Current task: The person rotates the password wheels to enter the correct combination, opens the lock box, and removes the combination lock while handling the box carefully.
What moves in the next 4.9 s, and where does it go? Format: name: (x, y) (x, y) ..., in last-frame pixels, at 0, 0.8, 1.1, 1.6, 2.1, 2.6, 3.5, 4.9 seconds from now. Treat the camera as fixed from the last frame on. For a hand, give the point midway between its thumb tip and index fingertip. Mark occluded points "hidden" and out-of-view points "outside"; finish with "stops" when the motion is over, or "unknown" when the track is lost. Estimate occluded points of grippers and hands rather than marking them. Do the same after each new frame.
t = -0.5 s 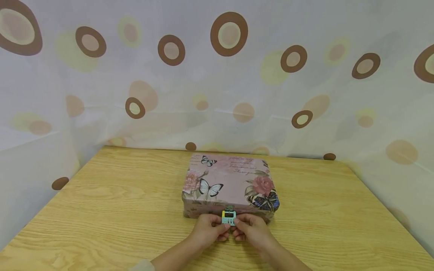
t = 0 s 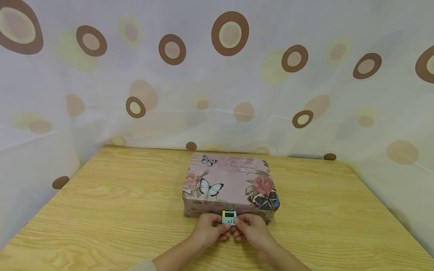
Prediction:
left hand: (234, 223) (234, 223) (234, 222) (231, 214) (230, 212) (231, 212) (229, 211) (233, 213)

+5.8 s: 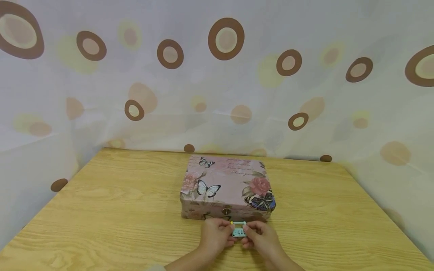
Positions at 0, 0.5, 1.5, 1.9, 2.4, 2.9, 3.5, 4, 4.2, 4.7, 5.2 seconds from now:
small teal combination padlock: (239, 230) (258, 235) (289, 232) (293, 221) (291, 212) (289, 209) (287, 208) stops
left hand: (239, 223) (258, 226) (287, 225) (292, 219) (292, 216) (291, 212) (291, 216) (292, 218) (292, 218) (293, 218) (290, 228)
right hand: (247, 223) (267, 228) (296, 225) (300, 215) (298, 208) stops

